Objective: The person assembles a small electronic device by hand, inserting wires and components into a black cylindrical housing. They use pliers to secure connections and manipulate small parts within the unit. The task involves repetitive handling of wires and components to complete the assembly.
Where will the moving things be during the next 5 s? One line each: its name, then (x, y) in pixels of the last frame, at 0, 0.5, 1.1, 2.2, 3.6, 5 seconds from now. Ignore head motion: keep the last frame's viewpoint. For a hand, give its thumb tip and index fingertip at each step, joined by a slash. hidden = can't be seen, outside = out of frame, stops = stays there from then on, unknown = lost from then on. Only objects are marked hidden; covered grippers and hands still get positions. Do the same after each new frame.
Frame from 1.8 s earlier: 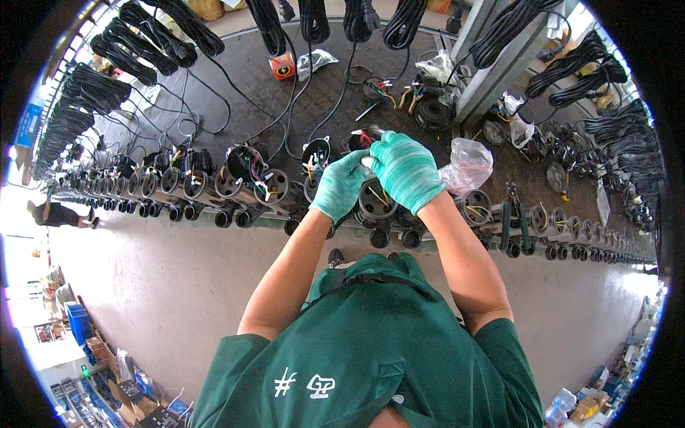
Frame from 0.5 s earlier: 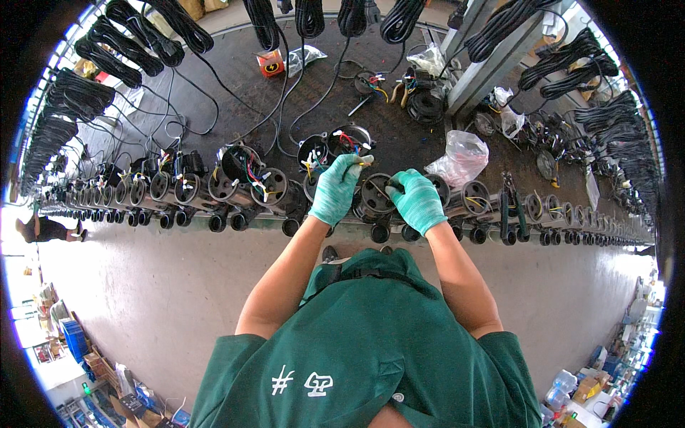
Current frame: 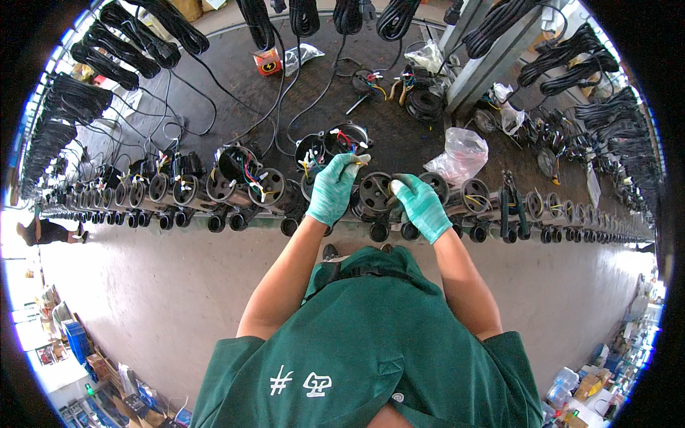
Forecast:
black round end cap with wires: (347, 141) (349, 142) (379, 151) (387, 152) (386, 153) (378, 156)
left hand: (356, 166)/(360, 160) (360, 170)/(365, 163) (389, 190)/(391, 180) (387, 199)/(392, 181) (385, 197)/(388, 185) (381, 198)/(379, 187)
right hand: (391, 186)/(391, 181) (407, 190)/(408, 194) (403, 208)/(404, 201) (397, 194)/(401, 189) (398, 190)/(394, 198) (448, 168)/(450, 162)

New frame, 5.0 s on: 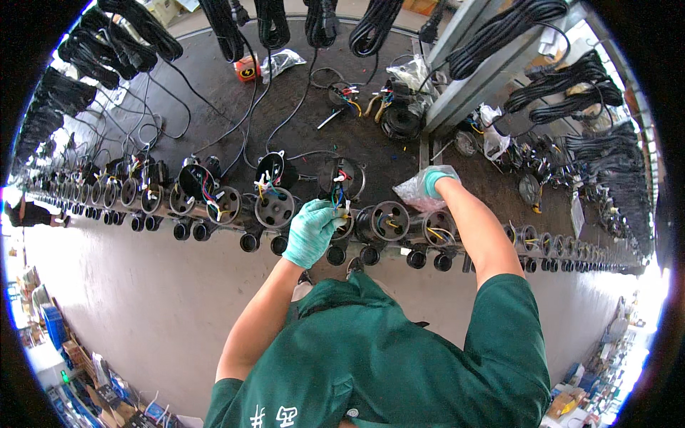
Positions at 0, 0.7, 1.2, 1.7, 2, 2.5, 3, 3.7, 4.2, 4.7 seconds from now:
green-handled crimping pliers: (480, 237) (480, 237) (480, 237) (480, 237) (480, 237) (480, 237) (478, 232) (355, 239) stops
small white crimp connector: hidden hidden hidden (359, 212) (349, 210) (344, 208) (345, 211) stops
right hand: (422, 190)/(426, 184) (426, 185)/(427, 180) (414, 189)/(414, 178) (365, 217)/(366, 209) (356, 213)/(359, 209) (356, 211)/(365, 207) (464, 248)/(497, 217) (352, 260)/(368, 218) (352, 258)/(365, 223) (360, 259)/(368, 224)

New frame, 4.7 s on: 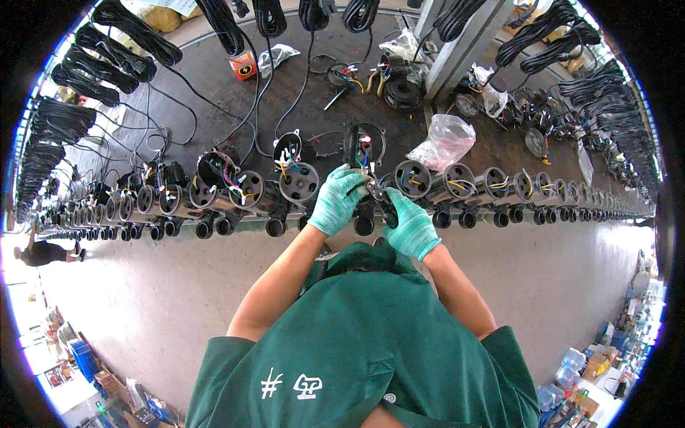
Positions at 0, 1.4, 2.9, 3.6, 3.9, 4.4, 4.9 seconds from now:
green-handled crimping pliers: (384, 203) (438, 172) (455, 174) stops
black round end cap with wires: (364, 144) (362, 144) (359, 141) (350, 140) (349, 140) (353, 142) (364, 149)
left hand: (364, 190)/(366, 177) (365, 188)/(366, 180) (354, 170)/(359, 153) (353, 165)/(357, 157) (350, 165)/(354, 157) (357, 173)/(361, 163) (361, 184)/(365, 177)
right hand: (387, 225)/(389, 189) (436, 187)/(444, 154) (365, 163)/(369, 160) (362, 163)/(367, 158) (352, 198)/(356, 192) (366, 202)/(372, 197) (384, 204)/(386, 200)

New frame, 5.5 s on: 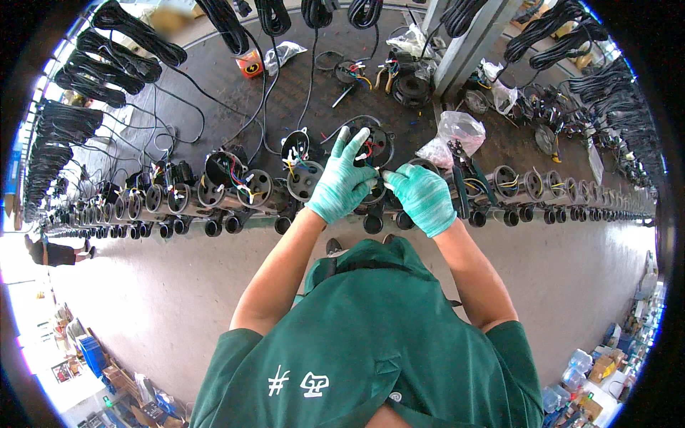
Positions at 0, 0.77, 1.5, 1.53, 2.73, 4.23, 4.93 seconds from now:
left hand: (370, 183)/(373, 173) (371, 187)/(372, 176) (365, 185)/(373, 175) (365, 185)/(373, 175) (365, 186)/(374, 159) (369, 184)/(374, 174) (368, 185)/(377, 170)
right hand: (391, 185)/(389, 178) (380, 181)/(385, 179) (383, 189)/(383, 176) (383, 188)/(383, 177) (406, 163)/(404, 154) (422, 169)/(419, 162) (381, 181)/(382, 172)

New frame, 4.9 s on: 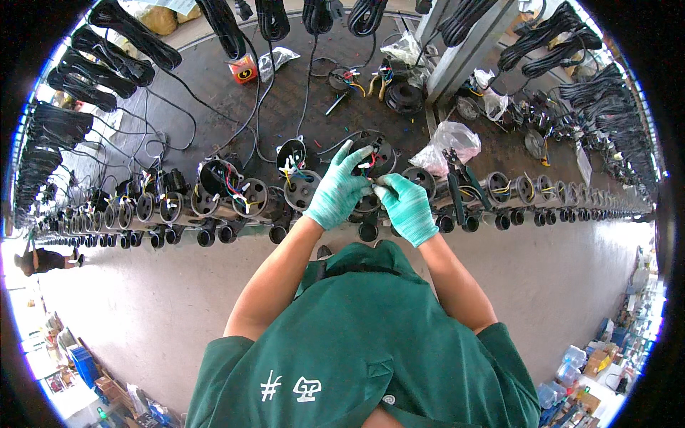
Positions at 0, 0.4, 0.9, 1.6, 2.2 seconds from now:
green-handled crimping pliers: (460, 181) (460, 181) (455, 180) (387, 205) (382, 203)
right hand: (378, 190)/(379, 181) (393, 185)/(403, 167) (454, 202)/(471, 162) (391, 231)/(396, 188) (385, 224)/(390, 189)

